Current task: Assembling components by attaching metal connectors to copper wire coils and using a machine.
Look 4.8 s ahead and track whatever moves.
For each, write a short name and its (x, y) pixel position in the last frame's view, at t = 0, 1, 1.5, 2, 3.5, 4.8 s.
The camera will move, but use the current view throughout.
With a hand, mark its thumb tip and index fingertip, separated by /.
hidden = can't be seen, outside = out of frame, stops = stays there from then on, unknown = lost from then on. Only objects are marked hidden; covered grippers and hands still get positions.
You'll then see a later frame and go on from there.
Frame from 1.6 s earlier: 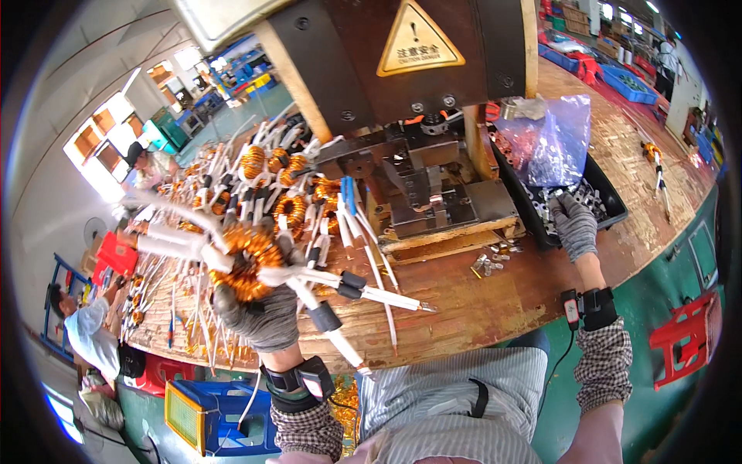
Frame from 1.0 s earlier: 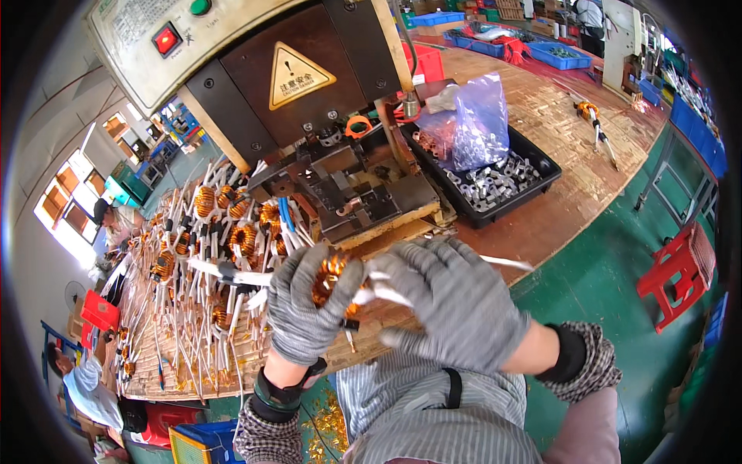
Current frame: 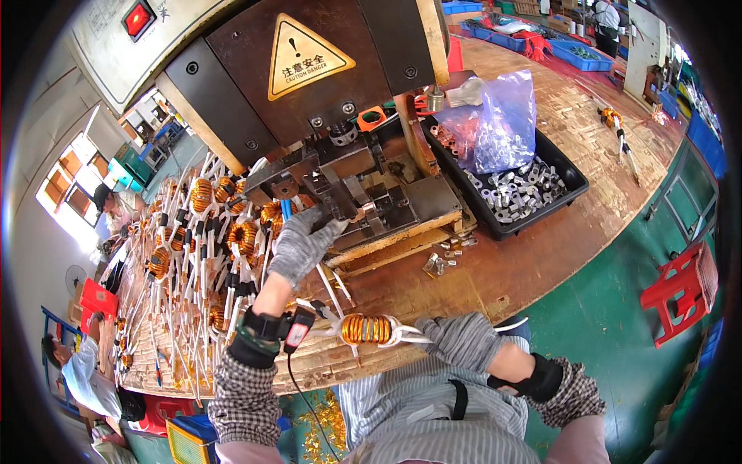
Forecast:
copper toroidal coil with white leads: (366, 329) (371, 329) (370, 334) (361, 335) (366, 310) (359, 308)
left hand: (341, 223)/(333, 209) (376, 352)/(375, 307) (395, 347)/(395, 328) (399, 345)/(400, 337) (441, 306)/(443, 289) (449, 298)/(449, 286)
right hand: (428, 346)/(428, 328) (430, 347)/(438, 325) (433, 348)/(442, 325) (437, 326)/(445, 308) (517, 191)/(521, 189) (486, 292)/(481, 291)

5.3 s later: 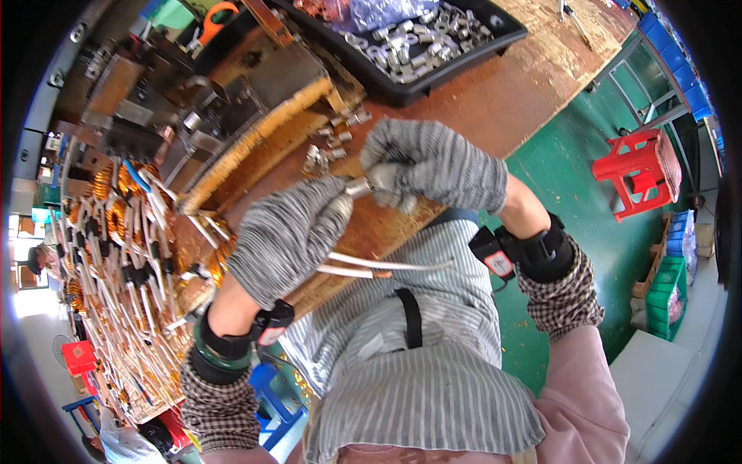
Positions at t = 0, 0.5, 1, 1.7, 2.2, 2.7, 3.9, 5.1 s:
copper toroidal coil with white leads: (228, 258) (224, 259) (232, 267) (149, 267) (137, 226) (141, 230) (154, 232) (626, 253)
large silver ring terminal: (361, 187) (352, 186) (345, 194) (241, 132) (204, 126) (207, 128) (238, 124) hidden
left hand: (345, 211)/(338, 186) (334, 216)/(334, 174) (259, 279)/(219, 238) (155, 278)/(117, 247) (148, 235)/(117, 209) (151, 241)/(125, 212) (153, 240)/(128, 216) outside
right hand: (378, 177)/(372, 170) (373, 184)/(364, 174) (358, 191)/(355, 174) (251, 114)/(245, 108) (225, 93)/(222, 92) (230, 102)/(225, 98) (420, 34)/(418, 33) (572, 221)/(553, 192)

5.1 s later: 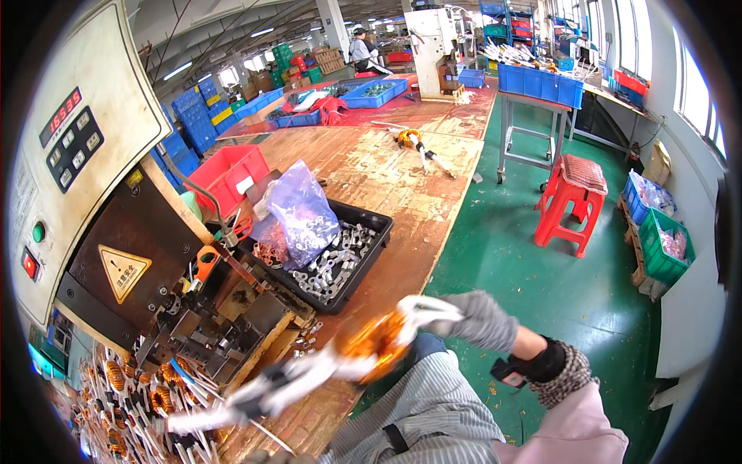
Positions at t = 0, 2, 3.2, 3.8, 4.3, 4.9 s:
copper toroidal coil with white leads: (371, 345) hidden (389, 151) stops
copper toroidal coil with white leads: hidden hidden (228, 439) (257, 430) (249, 438) (240, 433)
right hand: (432, 331)/(429, 319) (441, 245)/(438, 249) (291, 437)/(278, 411) (308, 426)/(299, 405) (305, 412)/(322, 424) (294, 406)/(307, 410)

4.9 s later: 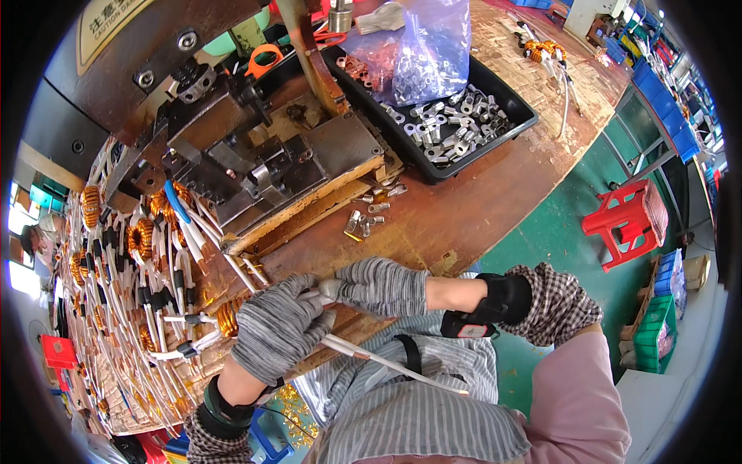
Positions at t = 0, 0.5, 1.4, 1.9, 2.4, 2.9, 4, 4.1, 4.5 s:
copper toroidal coil with white leads: (235, 317) (226, 321) (227, 320) (225, 323) (226, 322) (223, 328) (203, 321) (188, 308) (162, 257)
large silver ring terminal: hidden hidden (361, 258) (345, 277) (343, 275) (340, 280) (315, 259) (300, 245) (268, 188)
left hand: (330, 315)/(314, 298) (313, 286)/(300, 264) (322, 290)/(320, 272) (322, 291)/(320, 273) (326, 290)/(323, 273) (321, 313)/(311, 265) (218, 328)/(185, 303) (207, 319)/(172, 290) (190, 275)/(154, 244)
right hand: (329, 296)/(336, 299) (434, 135)/(435, 123) (367, 253)/(384, 256) (355, 285)/(361, 285) (354, 281)/(359, 277) (336, 287)/(337, 278) (340, 245)/(327, 239) (328, 232)/(314, 223) (299, 167)/(290, 162)

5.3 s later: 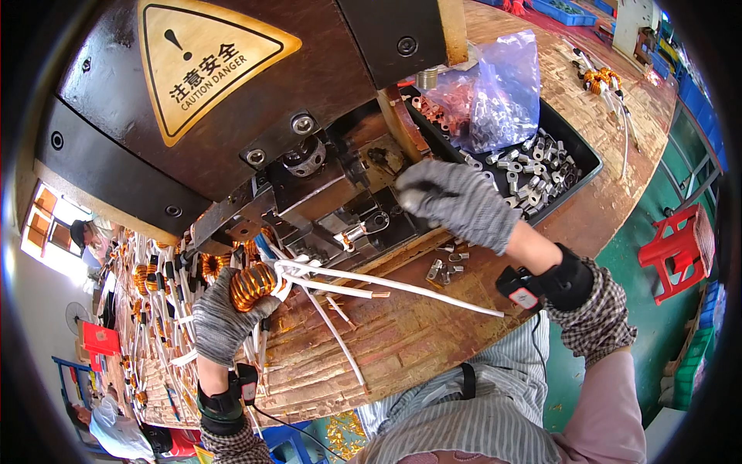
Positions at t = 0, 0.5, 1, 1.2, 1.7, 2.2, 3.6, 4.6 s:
copper toroidal coil with white leads: (253, 285) (252, 285) (202, 373) (134, 416) (217, 387) (301, 387) (313, 368) (312, 367)
large silver ring terminal: (365, 227) (364, 226) (321, 304) hidden hidden hidden hidden hidden
left hand: (275, 305)/(237, 267) (275, 302)/(243, 268) (227, 382)/(190, 358) (136, 423)/(134, 407) (224, 405)/(219, 377) (345, 439)/(323, 416) (413, 338)/(415, 321) (419, 338)/(420, 326)
right hand: (408, 203)/(407, 189) (517, 166)/(519, 161) (513, 168)/(514, 162) (523, 167)/(520, 158) (340, 433)/(306, 387) (378, 374)/(383, 373) (451, 270)/(441, 260) (454, 333)/(444, 319)

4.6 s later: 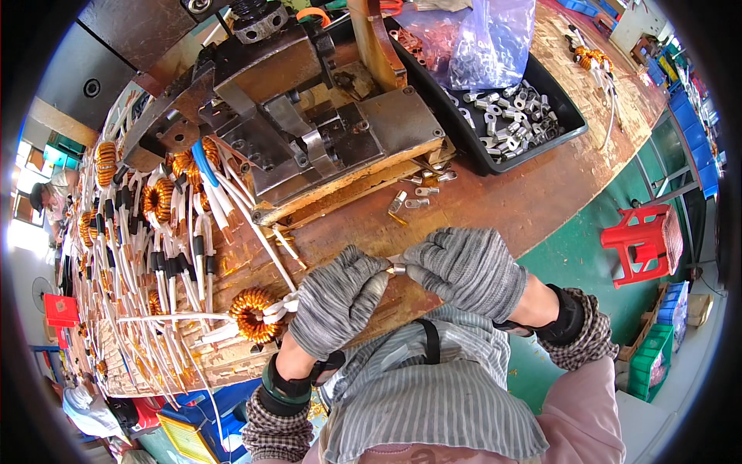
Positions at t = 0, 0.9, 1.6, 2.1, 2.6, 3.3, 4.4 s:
copper toroidal coil with white leads: (256, 314) (254, 318) (249, 313) (245, 302) stops
small silver ring terminal: (399, 269) (388, 278) (393, 252) stops
left hand: (381, 282)/(382, 268) (376, 294)/(374, 262) (393, 260)/(393, 238) (401, 226)/(404, 224) (396, 214)/(404, 223) (399, 220)/(399, 230) (397, 219)/(400, 230)
right hand: (422, 279)/(411, 260) (411, 283)/(394, 260) (423, 261)/(422, 247) (432, 210)/(426, 199) (441, 216)/(442, 208) (428, 202)/(429, 201) (427, 211)/(426, 203)

